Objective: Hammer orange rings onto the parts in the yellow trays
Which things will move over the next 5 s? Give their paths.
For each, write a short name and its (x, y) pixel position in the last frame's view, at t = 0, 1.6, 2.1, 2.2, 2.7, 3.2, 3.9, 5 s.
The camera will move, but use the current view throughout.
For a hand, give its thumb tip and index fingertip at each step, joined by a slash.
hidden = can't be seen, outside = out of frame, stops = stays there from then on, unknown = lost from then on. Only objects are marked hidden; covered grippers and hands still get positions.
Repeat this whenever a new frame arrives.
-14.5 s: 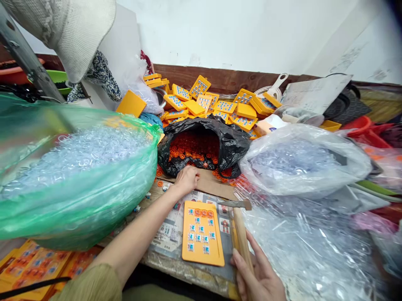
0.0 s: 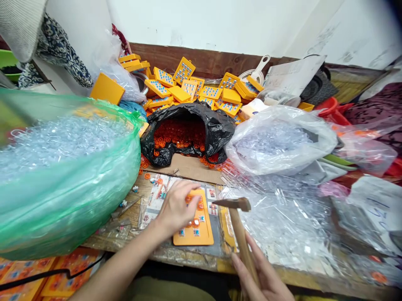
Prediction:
wooden-handled hammer: hidden hidden (221, 217) (217, 215) (208, 200) (218, 232) stops
yellow tray with parts: (194, 219) (194, 219) (194, 219) (194, 219) (194, 219) (183, 218) (184, 220) (183, 211)
orange ring: (187, 199) (187, 199) (187, 199) (187, 199) (187, 199) (182, 200) hidden (179, 195)
orange ring: (182, 222) (182, 222) (182, 222) (182, 222) (182, 222) (176, 223) (174, 223) (173, 220)
orange ring: (199, 199) (196, 222) (196, 222) (196, 222) (196, 222) (190, 225) (189, 223) (188, 218)
left hand: (198, 194)/(201, 187) (179, 232)/(176, 214) unknown

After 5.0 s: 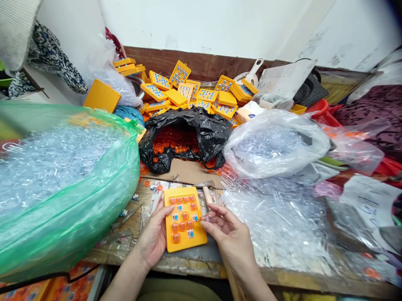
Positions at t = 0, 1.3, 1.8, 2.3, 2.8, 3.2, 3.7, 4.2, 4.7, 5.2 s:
yellow tray with parts: (185, 218) (183, 215) (186, 223) (188, 225) (182, 219) (179, 216) (180, 220) (185, 223) (190, 228) (189, 231)
orange ring: (180, 201) (181, 202) (179, 202) (182, 204) (175, 201) (172, 201) (176, 208) (179, 208) (183, 206) (183, 208)
orange ring: (175, 227) hidden (175, 233) (175, 236) hidden hidden hidden hidden (177, 237) (177, 238)
orange ring: (190, 225) hidden (191, 229) (193, 234) (189, 225) (187, 222) (189, 227) (192, 232) (194, 236) (194, 237)
orange ring: (177, 238) hidden (176, 244) (176, 247) (175, 241) (175, 241) (176, 244) (177, 247) stops
small clear plastic piece: (202, 219) (184, 213) hidden hidden hidden hidden hidden hidden hidden hidden
small clear plastic piece: hidden hidden hidden hidden (208, 210) (208, 215) (193, 222) (197, 222) (201, 228) (199, 230)
left hand: (176, 206)/(174, 194) (181, 215)/(173, 195) (178, 213)/(175, 195) (189, 218)/(179, 195) (185, 210)/(173, 196) (184, 212)/(169, 199) (191, 221)/(173, 202) (197, 219)/(177, 202) (179, 207)/(178, 200) (179, 208)/(183, 204)
right hand: (203, 221)/(209, 207) (187, 216)/(181, 220) (252, 148)/(250, 146) (265, 138)/(261, 136) (207, 215)/(207, 210) (206, 221)/(205, 211) (194, 222)/(200, 204) (200, 217)/(199, 199) (224, 175)/(226, 175) (229, 177)/(223, 177)

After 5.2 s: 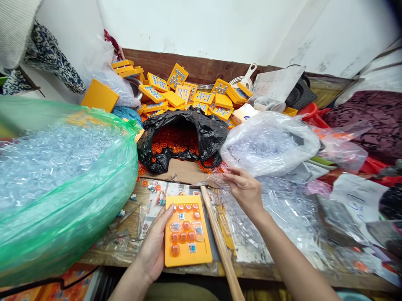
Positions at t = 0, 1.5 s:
yellow tray with parts: (187, 230) (181, 219)
orange ring: (181, 207) (173, 199)
orange ring: (175, 238) (168, 228)
orange ring: (192, 237) (185, 225)
orange ring: (175, 250) (169, 240)
small clear plastic piece: (197, 229) (191, 218)
left hand: (177, 207)/(181, 203) (175, 201)/(174, 196)
right hand: (226, 176)/(220, 177) (209, 185)/(208, 183)

